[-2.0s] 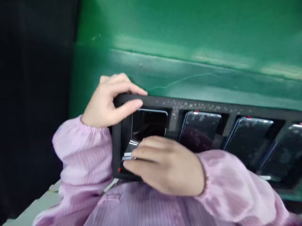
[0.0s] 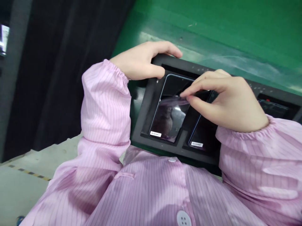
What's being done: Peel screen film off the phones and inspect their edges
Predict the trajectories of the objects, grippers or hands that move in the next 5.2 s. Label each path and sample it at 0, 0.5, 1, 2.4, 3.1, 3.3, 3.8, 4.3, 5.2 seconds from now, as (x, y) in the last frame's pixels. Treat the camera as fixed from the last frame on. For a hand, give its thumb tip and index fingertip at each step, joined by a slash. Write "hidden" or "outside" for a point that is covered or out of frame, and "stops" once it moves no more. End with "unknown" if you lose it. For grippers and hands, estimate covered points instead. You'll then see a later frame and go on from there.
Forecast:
clear screen film with red tab: (169, 116) (174, 109) (177, 112) stops
clear screen film with red tab: (204, 129) (204, 129) (203, 121) (216, 133) (218, 129) (211, 130) (213, 127) (207, 119) (205, 118)
left hand: (158, 73)/(183, 59) (160, 70)/(180, 61) (162, 54)/(169, 56) (163, 63)/(169, 59) (159, 64)/(165, 57) (158, 65)/(165, 58) (160, 77)/(157, 64) (153, 61)/(148, 49) (152, 64)/(149, 51)
right hand: (190, 97)/(182, 99) (200, 97)/(190, 85) (217, 104)/(219, 93) (256, 110)/(255, 93) (235, 118)/(223, 113) (225, 121)/(217, 111) (301, 67)/(284, 56) (221, 122)/(212, 125) (207, 122)/(217, 122)

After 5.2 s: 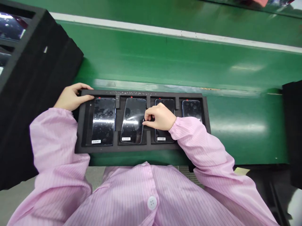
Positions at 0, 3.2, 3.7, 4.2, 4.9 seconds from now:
clear screen film with red tab: (165, 126) (163, 118) (161, 122) (165, 120) (171, 124)
blue-edged smartphone: (165, 126) (165, 126) (165, 126) (165, 126) (171, 122)
right hand: (144, 123)/(148, 121) (155, 115)/(149, 115) (156, 110)/(152, 105) (162, 106)/(159, 96) (178, 120)/(179, 122)

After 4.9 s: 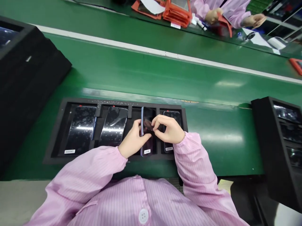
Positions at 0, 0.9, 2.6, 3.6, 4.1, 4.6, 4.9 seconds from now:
clear screen film with red tab: (149, 133) (152, 136) (148, 133) (140, 128) stops
clear screen film with red tab: (172, 130) (172, 130) (172, 130) (172, 130) (168, 136) (170, 133) (173, 136)
blue-edged smartphone: (148, 131) (155, 131) (148, 130) (140, 128) stops
left hand: (149, 133)/(144, 121) (153, 139)/(155, 130) (146, 131)/(149, 125) (156, 158)/(167, 148) (149, 157)/(153, 157) (160, 163)/(162, 158) (157, 160)/(155, 164)
right hand: (155, 129)/(156, 132) (163, 134)/(161, 142) (171, 124)/(174, 123) (164, 117)/(166, 112) (165, 120)/(164, 119) (177, 120)/(179, 122) (177, 118)/(180, 120)

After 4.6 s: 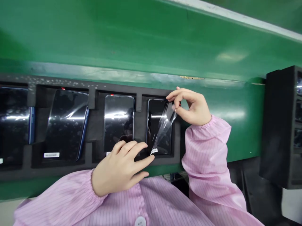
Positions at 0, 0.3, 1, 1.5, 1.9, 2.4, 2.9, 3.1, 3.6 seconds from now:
clear screen film with red tab: (65, 124) (65, 124) (65, 124) (65, 124) (65, 124) (65, 124) (65, 124) (65, 124) (65, 108)
clear screen film with red tab: (119, 124) (119, 124) (119, 124) (119, 124) (119, 124) (116, 124) (105, 134) (116, 135) hidden
clear screen film with red tab: (163, 127) (167, 130) (143, 137) (151, 129) (159, 129) (157, 126) (171, 133) (159, 134) hidden
blue-edged smartphone: (67, 125) (67, 125) (67, 125) (67, 125) (67, 125) (67, 125) (67, 125) (67, 125) (65, 109)
blue-edged smartphone: (119, 124) (119, 124) (119, 124) (119, 124) (119, 124) (116, 124) (106, 133) (118, 134) (115, 133)
blue-edged smartphone: (159, 127) (159, 127) (159, 127) (159, 127) (159, 127) (159, 121) (172, 126) (162, 126) (163, 124)
left hand: (150, 167)/(152, 158) (144, 164)/(143, 168) (140, 161)/(150, 149) (136, 161)/(150, 149) (135, 147)/(142, 135) (130, 133)/(122, 106) (91, 130)/(107, 118) (96, 130)/(109, 116) (58, 118)/(61, 106)
right hand: (174, 107)/(177, 109) (174, 104)/(179, 107) (143, 130)/(131, 132) (155, 110)/(151, 98) (185, 85)/(186, 75) (146, 127)/(156, 108) (183, 130)/(180, 118) (174, 132)/(175, 118) (158, 134)/(177, 114)

